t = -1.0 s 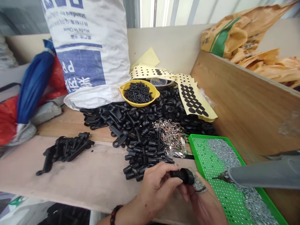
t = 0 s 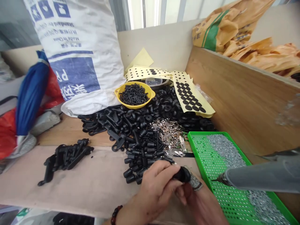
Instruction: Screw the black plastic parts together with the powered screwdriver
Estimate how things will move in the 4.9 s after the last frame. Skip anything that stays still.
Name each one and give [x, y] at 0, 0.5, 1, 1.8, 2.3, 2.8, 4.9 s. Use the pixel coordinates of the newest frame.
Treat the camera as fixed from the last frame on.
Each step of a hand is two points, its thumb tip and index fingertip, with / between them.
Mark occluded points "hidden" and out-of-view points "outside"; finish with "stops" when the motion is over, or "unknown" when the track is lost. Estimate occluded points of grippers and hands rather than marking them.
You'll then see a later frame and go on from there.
black plastic round-flanged socket: [184, 175] [185, 173] [185, 174] [187, 174] [185, 173] [187, 174] [173, 175]
left hand: [177, 180]/[182, 168] [174, 179]/[186, 173] [179, 178]/[183, 170] [179, 179]/[189, 176] [182, 178]/[178, 163] [181, 183]/[187, 180] [168, 185]/[168, 174]

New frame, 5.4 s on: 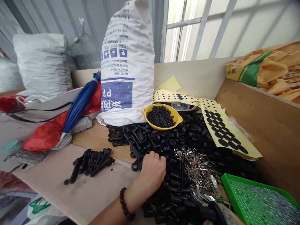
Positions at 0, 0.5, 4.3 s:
black plastic lever arm: hidden [154, 152] [212, 203]
left hand: [162, 165]/[162, 166] [149, 153]/[152, 149] [219, 220]/[223, 202]

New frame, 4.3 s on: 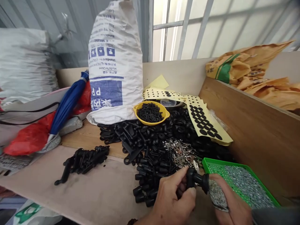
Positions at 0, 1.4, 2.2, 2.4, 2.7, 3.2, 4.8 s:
black plastic round-flanged socket: [202, 182] [204, 184] [202, 183] [198, 181] [192, 178] [197, 187] [213, 205]
black plastic lever arm: [189, 181] [196, 188] [194, 190] [190, 189] [184, 183] [186, 190] [203, 217]
left hand: [194, 192]/[198, 179] [199, 198]/[204, 180] [198, 197]/[205, 184] [194, 194]/[198, 178] [185, 188]/[191, 175] [187, 196]/[195, 183] [213, 204]/[213, 205]

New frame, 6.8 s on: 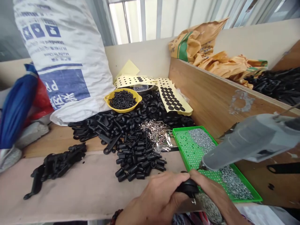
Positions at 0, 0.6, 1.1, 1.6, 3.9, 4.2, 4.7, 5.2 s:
grey powered screwdriver: [246, 141] [246, 141] [266, 134] hidden outside outside [295, 184] [295, 185]
black plastic round-flanged socket: [191, 186] [185, 177] [194, 178] [200, 177] [198, 182] [197, 181] [193, 177] [193, 178]
black plastic lever arm: [184, 187] [175, 187] [184, 187] [189, 186] [188, 188] [190, 181] [187, 178] [187, 179]
left hand: [184, 194]/[194, 178] [183, 177]/[187, 175] [194, 179]/[194, 184] [201, 180]/[198, 182] [199, 184]/[201, 187] [201, 188]/[200, 186] [195, 185]/[193, 185] [196, 186]/[192, 186]
right hand: [204, 212]/[198, 180] [227, 188]/[216, 176] [223, 151]/[220, 135] unknown

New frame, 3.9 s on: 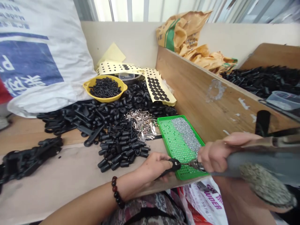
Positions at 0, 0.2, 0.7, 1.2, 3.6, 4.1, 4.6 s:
grey powered screwdriver: [262, 164] [250, 154] [244, 155] [244, 156] hidden hidden hidden
black plastic round-flanged socket: [175, 164] [173, 164] [169, 162] [169, 163] hidden [61, 156] [57, 147]
black plastic lever arm: [166, 171] [167, 165] [164, 163] [165, 164] hidden [46, 164] [46, 158]
left hand: [176, 167]/[177, 169] [177, 169]/[177, 168] [172, 168]/[171, 168] [173, 169]/[170, 169] unknown
right hand: [242, 157]/[216, 142] [212, 150]/[198, 143] [205, 154]/[194, 150] [208, 152]/[196, 150] unknown

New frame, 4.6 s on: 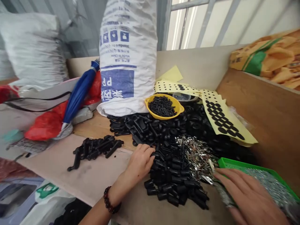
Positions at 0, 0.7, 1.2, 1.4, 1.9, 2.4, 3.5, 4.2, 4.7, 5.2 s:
black plastic cylindrical sleeve: hidden hidden [190, 157] [190, 156] hidden hidden hidden [188, 150] [193, 161] [189, 167]
small metal strip: hidden hidden hidden hidden hidden hidden hidden [207, 156] [206, 159] [209, 163]
left hand: [152, 156]/[156, 154] [180, 162]/[181, 163] [190, 161]/[191, 162] [192, 160]/[193, 159] [191, 156]/[194, 161] [178, 146]/[179, 146] [179, 126]/[179, 128] [194, 156]/[196, 154] [192, 165]/[201, 159] [196, 174]/[202, 167]
right hand: [236, 200]/[212, 180] [208, 175]/[197, 168] [205, 170]/[196, 165] [207, 164]/[200, 160] [209, 158]/[200, 148] [214, 168]/[200, 164] [212, 171]/[198, 159] [225, 170]/[214, 159] [224, 173]/[211, 163] [231, 176]/[213, 176]

